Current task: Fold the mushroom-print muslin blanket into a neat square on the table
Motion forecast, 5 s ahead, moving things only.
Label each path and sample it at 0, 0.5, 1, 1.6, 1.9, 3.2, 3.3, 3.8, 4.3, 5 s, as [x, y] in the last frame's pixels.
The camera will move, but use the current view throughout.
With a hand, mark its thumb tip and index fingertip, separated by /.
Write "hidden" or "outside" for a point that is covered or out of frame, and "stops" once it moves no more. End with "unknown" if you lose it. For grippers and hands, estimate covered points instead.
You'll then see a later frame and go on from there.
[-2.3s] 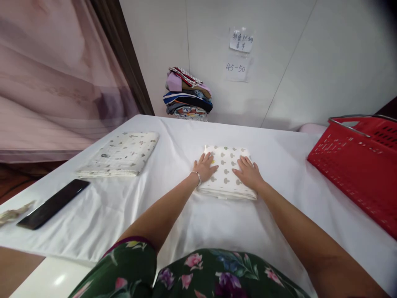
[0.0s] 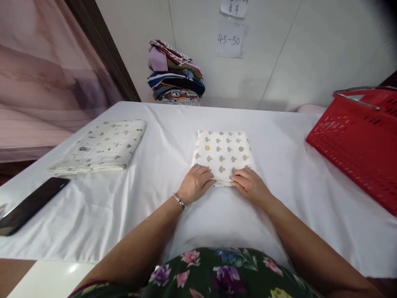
left hand: [214, 181]/[214, 179] [214, 179]/[215, 178] [213, 181]/[215, 179] [210, 183]/[213, 177] [226, 202]/[232, 188] [195, 141]/[197, 139] [194, 140]/[198, 138] [193, 141]/[196, 138] [200, 158]/[194, 150] [211, 190]/[213, 189]
right hand: [235, 182]/[231, 182] [235, 180]/[231, 181] [237, 180]/[232, 182] [237, 182]/[229, 178] [257, 172]/[248, 169] [228, 185]/[217, 175] [228, 185]/[217, 175] [226, 185]/[215, 176] [222, 189]/[216, 175] [222, 190]/[215, 182]

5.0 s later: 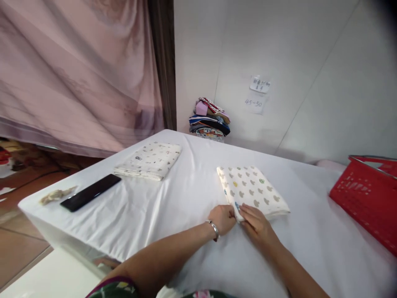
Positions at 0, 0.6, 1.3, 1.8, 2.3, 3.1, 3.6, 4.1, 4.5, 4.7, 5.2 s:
mushroom-print muslin blanket: [251, 190] [253, 189] [251, 200] [250, 203] [246, 203] [247, 204] [257, 208] [264, 209] [262, 209] [259, 211] [259, 213]
left hand: [232, 219]/[234, 219] [228, 174]/[224, 166] [230, 194]/[228, 185] [242, 198]/[238, 184] [232, 171]/[231, 165] [232, 168]/[228, 167] unknown
right hand: [244, 221]/[238, 211] [239, 221]/[233, 207] [280, 240]/[267, 227] [253, 193]/[258, 184] [263, 197]/[268, 188] [270, 200]/[275, 193] [275, 194]/[272, 181] [252, 200]/[252, 189] [252, 183]/[250, 176] [248, 173]/[247, 177] [247, 173]/[249, 180]

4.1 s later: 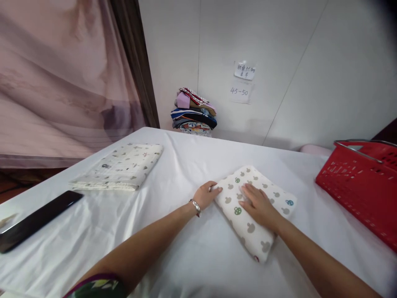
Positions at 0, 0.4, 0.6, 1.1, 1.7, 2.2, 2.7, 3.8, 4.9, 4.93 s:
mushroom-print muslin blanket: [254, 209] [253, 210] [250, 212] [250, 214] [251, 214] [252, 214] [251, 212] [252, 203] stops
left hand: [219, 188]/[216, 186] [220, 189]/[217, 185] [220, 189]/[217, 185] [217, 189]/[218, 192] [218, 188]/[217, 187] [216, 189]/[219, 187] [217, 187]/[216, 194] [218, 198]/[219, 194] [229, 208]/[226, 201] [229, 208]/[226, 201]
right hand: [242, 202]/[241, 188] [241, 182]/[239, 173] [237, 171]/[236, 174] [236, 170]/[238, 177] [236, 169]/[239, 176] [237, 166]/[243, 174] [238, 167]/[243, 174] [274, 185]/[279, 177] [226, 177]/[226, 170] [225, 177]/[225, 171]

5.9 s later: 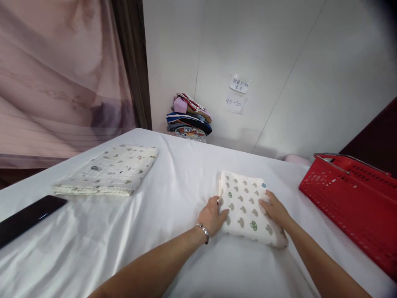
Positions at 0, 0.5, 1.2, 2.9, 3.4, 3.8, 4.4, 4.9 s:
left hand: [225, 210]/[219, 199] [231, 218]/[226, 207] [222, 210]/[222, 206] [220, 179]/[220, 180] [218, 178]/[219, 175] [218, 182]/[219, 178] [217, 173]/[216, 179] [226, 193]/[223, 191]
right hand: [260, 199]/[263, 189] [267, 200]/[272, 188] [232, 220]/[231, 201] [231, 241]/[228, 216] stops

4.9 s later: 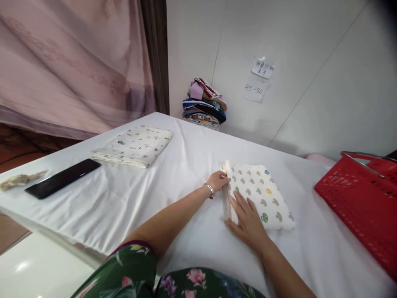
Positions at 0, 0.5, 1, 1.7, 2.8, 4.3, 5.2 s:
mushroom-print muslin blanket: [256, 195] [255, 195] [252, 193] [252, 192] [250, 193] [248, 193] [253, 195]
left hand: [230, 178]/[227, 177] [229, 202]/[228, 204] [232, 217]/[234, 222] [236, 215]/[239, 212] [237, 215]/[231, 220] [238, 225]/[232, 225] [229, 207]/[232, 209]
right hand: [228, 220]/[229, 198] [235, 206]/[235, 191] [228, 191]/[233, 184] [240, 187]/[236, 179] [238, 179]/[235, 173] [227, 176]/[231, 178] [240, 205]/[235, 191]

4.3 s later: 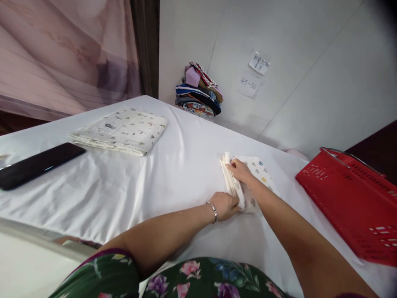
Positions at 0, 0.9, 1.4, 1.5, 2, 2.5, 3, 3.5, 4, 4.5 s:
mushroom-print muslin blanket: [247, 181] [253, 183] [255, 184] [256, 184] [257, 184] [257, 184] [250, 184] [245, 183] stops
left hand: [241, 209]/[233, 209] [231, 194]/[233, 196] [232, 195]/[234, 199] [233, 196]/[235, 197] [234, 189]/[233, 193] [237, 186]/[233, 188] [237, 186]/[230, 188] [228, 187]/[223, 189] [230, 177]/[225, 179] [229, 176]/[223, 178]
right hand: [227, 165]/[230, 168] [241, 191]/[235, 180] [240, 192]/[234, 180] [240, 191]/[234, 180] [239, 191]/[234, 180] [241, 188]/[239, 177] [244, 180]/[245, 174] [250, 180]/[253, 174] [247, 175]/[250, 170] [245, 173]/[247, 168]

